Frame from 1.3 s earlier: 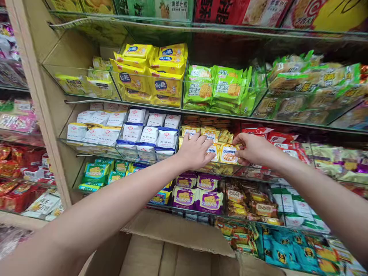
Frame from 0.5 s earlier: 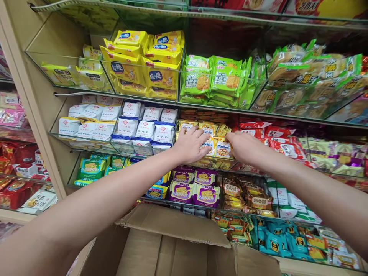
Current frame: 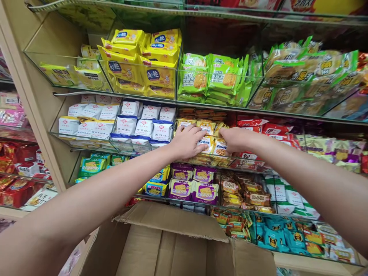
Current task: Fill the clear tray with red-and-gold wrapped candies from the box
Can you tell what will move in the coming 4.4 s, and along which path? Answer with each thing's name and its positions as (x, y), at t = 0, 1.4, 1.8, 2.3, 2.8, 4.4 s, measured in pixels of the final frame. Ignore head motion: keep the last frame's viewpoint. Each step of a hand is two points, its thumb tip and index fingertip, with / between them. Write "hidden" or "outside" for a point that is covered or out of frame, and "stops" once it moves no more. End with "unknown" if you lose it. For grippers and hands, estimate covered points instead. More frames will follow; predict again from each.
left hand: (207, 146)/(208, 132) (208, 149)/(209, 133) (222, 152)/(219, 137) (221, 153)/(218, 139) (220, 153)/(217, 141) (219, 157)/(220, 138)
right hand: (229, 153)/(221, 140) (228, 148)/(224, 147) (218, 127)/(222, 132) (221, 120)/(224, 120) (231, 123)/(231, 119) (229, 143)/(228, 144)

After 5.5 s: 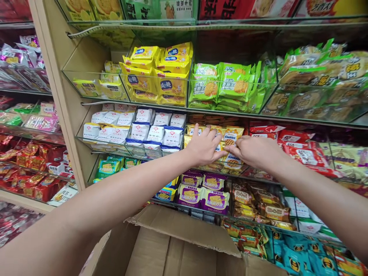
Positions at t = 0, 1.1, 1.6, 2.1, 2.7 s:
left hand: (228, 153)/(224, 136) (230, 154)/(223, 140) (229, 153)/(227, 137) (220, 187)/(241, 172) (166, 241)/(185, 227)
right hand: (226, 148)/(241, 149) (239, 128)/(234, 128) (232, 134)/(234, 132) (238, 167)/(239, 149) (234, 133)/(231, 134)

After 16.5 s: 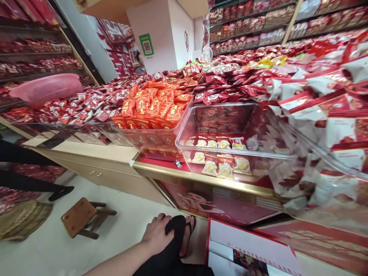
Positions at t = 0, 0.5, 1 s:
cardboard box of red-and-gold candies: (250, 256) (250, 256) (252, 271)
left hand: (171, 231)/(173, 220) (181, 229)/(181, 219) (192, 238)/(210, 232)

